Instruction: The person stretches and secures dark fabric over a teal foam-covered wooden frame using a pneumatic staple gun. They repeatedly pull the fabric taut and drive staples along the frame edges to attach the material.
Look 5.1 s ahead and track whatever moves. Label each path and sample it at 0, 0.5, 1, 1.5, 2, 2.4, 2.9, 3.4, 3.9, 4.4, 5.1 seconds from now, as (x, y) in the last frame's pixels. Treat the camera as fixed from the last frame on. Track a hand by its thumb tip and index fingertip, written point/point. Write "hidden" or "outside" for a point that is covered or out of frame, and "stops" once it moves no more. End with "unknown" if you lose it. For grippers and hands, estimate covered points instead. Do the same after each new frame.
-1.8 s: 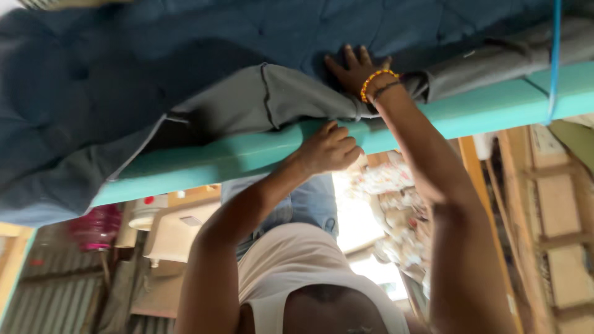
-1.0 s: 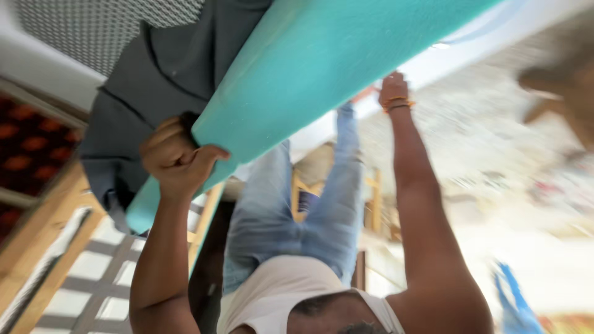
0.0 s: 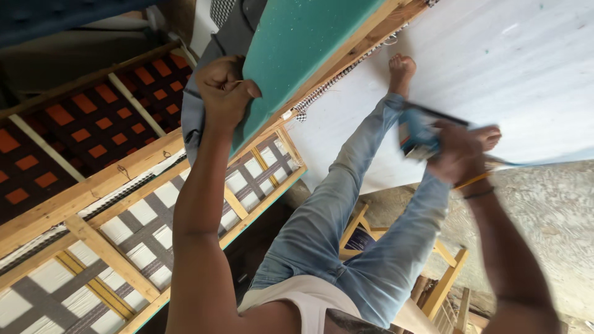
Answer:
blue pneumatic staple gun: (431, 135) (339, 153) (349, 153) (360, 161) (341, 148) (350, 154) (341, 148) (353, 149) (340, 145) (357, 142) (583, 86)
dark navy fabric with grey backing: (221, 65) (222, 50) (231, 43) (227, 54) stops
blue air hose: (538, 164) (466, 49) (553, 50) (565, 69) (511, 39) (527, 41) (518, 31) (539, 49) (507, 31) (531, 35) outside
left hand: (261, 84)/(228, 93) (273, 79)/(239, 87) (270, 72)/(235, 85) (321, 128)/(328, 136) (341, 104)/(343, 106) (312, 132)/(315, 148) (251, 145)/(271, 151) (335, 147)/(327, 137) (346, 120)/(331, 96) (341, 127)/(326, 87) (397, 50)/(382, 14)
right hand: (422, 147)/(437, 130) (339, 154)/(343, 130) (352, 156)/(354, 129) (361, 162)/(365, 136) (342, 149)/(348, 127) (351, 154)/(355, 129) (343, 150)/(344, 124) (355, 152)/(358, 126) (342, 150)/(344, 124) (357, 140)/(370, 124) (561, 92)/(567, 91)

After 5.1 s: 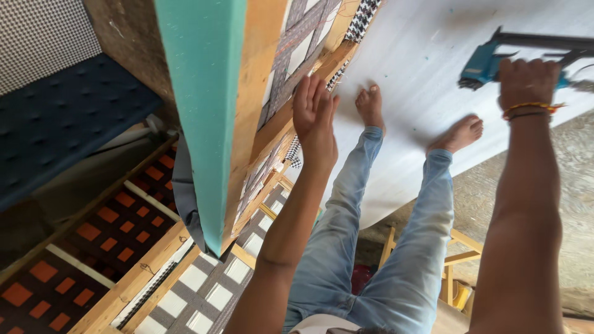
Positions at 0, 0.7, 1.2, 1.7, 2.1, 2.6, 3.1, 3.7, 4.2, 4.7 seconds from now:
blue pneumatic staple gun: (515, 63) (558, 44) (558, 44) hidden hidden hidden hidden hidden hidden hidden
dark navy fabric with grey backing: (186, 190) (186, 190) (186, 190) (243, 37) (247, 35) (271, 46) (329, 50) (304, 30) (306, 23) (57, 123)
left hand: (328, 96)/(307, 73) (330, 141)/(335, 136) (406, 137)/(399, 136) (382, 105)/(381, 122) (427, 115)/(450, 122) (507, 103)/(513, 77) (541, 113)/(552, 102) (547, 149)/(522, 179) (500, 171)/(452, 181) (400, 146)/(399, 152)
right hand: (502, 73)/(506, 70) (455, 122)/(460, 109) (542, 127)/(557, 97) (233, 14)/outside (223, 128)/(216, 104) (266, 80)/(285, 57) outside outside outside unknown

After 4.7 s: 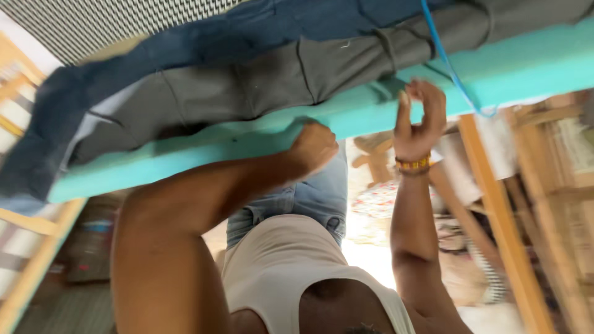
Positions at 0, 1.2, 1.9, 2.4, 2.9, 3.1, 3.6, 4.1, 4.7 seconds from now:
blue air hose: (445, 60) hidden (375, 110) (376, 115) (376, 114) (374, 113) (375, 117) (373, 110) (379, 113)
left hand: (319, 152)/(317, 154) (298, 122)/(293, 108) (281, 134)/(268, 124) (288, 145)/(281, 142) (241, 84)/(237, 94) (239, 90)/(237, 98) (274, 144)/(270, 135) (311, 160)/(299, 141) (266, 121)/(265, 113)

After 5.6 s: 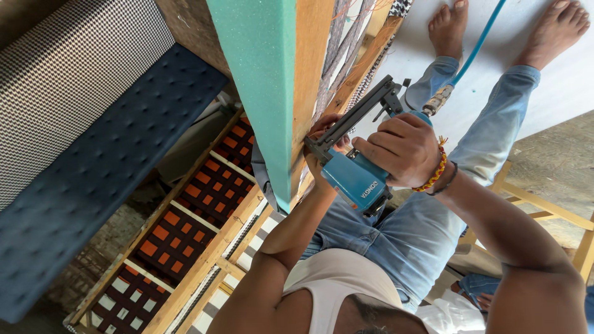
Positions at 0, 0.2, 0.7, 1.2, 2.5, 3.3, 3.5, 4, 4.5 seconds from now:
blue pneumatic staple gun: (359, 158) (360, 157) (553, 88) (542, 111) (499, 113) hidden hidden outside outside
left hand: (327, 135)/(339, 124) (330, 137)/(339, 127) (359, 133)/(365, 122) (320, 128)/(322, 118) outside (320, 30)/outside outside unknown
right hand: (369, 162)/(355, 142) (371, 160)/(361, 140) (533, 93)/(550, 83) (525, 53)/(564, 49) (462, 54)/(483, 54) unknown

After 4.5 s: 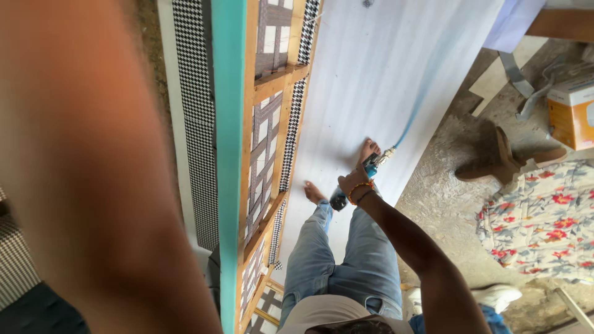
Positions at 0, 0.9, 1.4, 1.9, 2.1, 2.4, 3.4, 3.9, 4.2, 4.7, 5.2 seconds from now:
blue pneumatic staple gun: (356, 181) (366, 143) (362, 126) (371, 114) (371, 114) (371, 114) (371, 114) (371, 114) hidden hidden hidden
dark navy fabric with grey backing: (210, 139) (210, 139) (210, 139) (210, 139) (210, 139) (210, 139) (210, 139) (210, 139) (210, 139) (229, 189) (257, 180)
blue air hose: (422, 83) (426, 56) hidden hidden hidden hidden hidden (372, 91) stops
left hand: (237, 68)/(223, 52) (252, 152)/(219, 137) (245, 169)/(215, 150) (244, 169)/(212, 150) (248, 165)/(220, 146) (257, 161)/(227, 146) (254, 162)/(220, 149) (289, 184)/(276, 170) (306, 240)/(296, 236) (306, 214)/(315, 218) (315, 199)/(321, 206)
right hand: (341, 180)/(343, 181) (349, 142)/(353, 144) (354, 124)/(357, 121) (343, 122)/(344, 111) (265, 166)/(265, 148) (279, 168)/(281, 166) (289, 221)/(290, 222) (305, 232)/(301, 230) (288, 241)/(284, 239) (232, 188)/(239, 170) (259, 183)/(267, 159)

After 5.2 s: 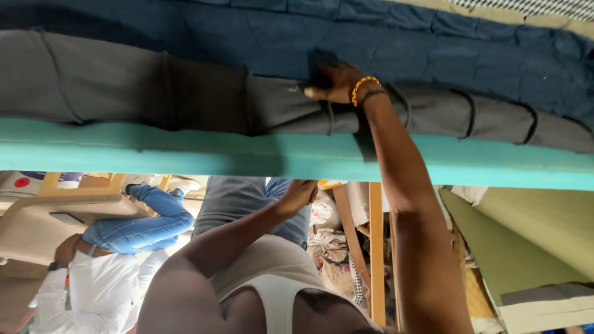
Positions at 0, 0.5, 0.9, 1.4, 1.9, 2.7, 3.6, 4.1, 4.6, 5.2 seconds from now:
blue pneumatic staple gun: (341, 106) (341, 106) (341, 106) (341, 106) (341, 106) (341, 106) (341, 106) (341, 106) (326, 101) (301, 177)
dark navy fabric with grey backing: (297, 74) (301, 89) (305, 86) (291, 83) (298, 79) (307, 79) (168, 165) stops
blue air hose: (394, 168) (394, 168) (394, 168) (394, 168) (394, 168) (394, 168) (394, 168) (394, 168) (387, 170) (375, 175)
left hand: (319, 174)/(318, 185) (327, 186)/(328, 187) (319, 191)/(323, 193) (320, 191)/(326, 195) (327, 197)/(322, 203) (321, 215)/(308, 211) (296, 161)/(290, 154) (246, 134)/(243, 128) (252, 142)/(252, 132) (265, 114)/(257, 112)
right hand: (304, 94)/(319, 64) (314, 191)/(321, 179) (336, 143)/(339, 138) (332, 130)/(324, 116) (335, 123)/(324, 103) (332, 113)/(323, 63) (386, 188)/(392, 184) (323, 109)/(336, 101) (311, 101)/(322, 91) (276, 164)/(290, 155)

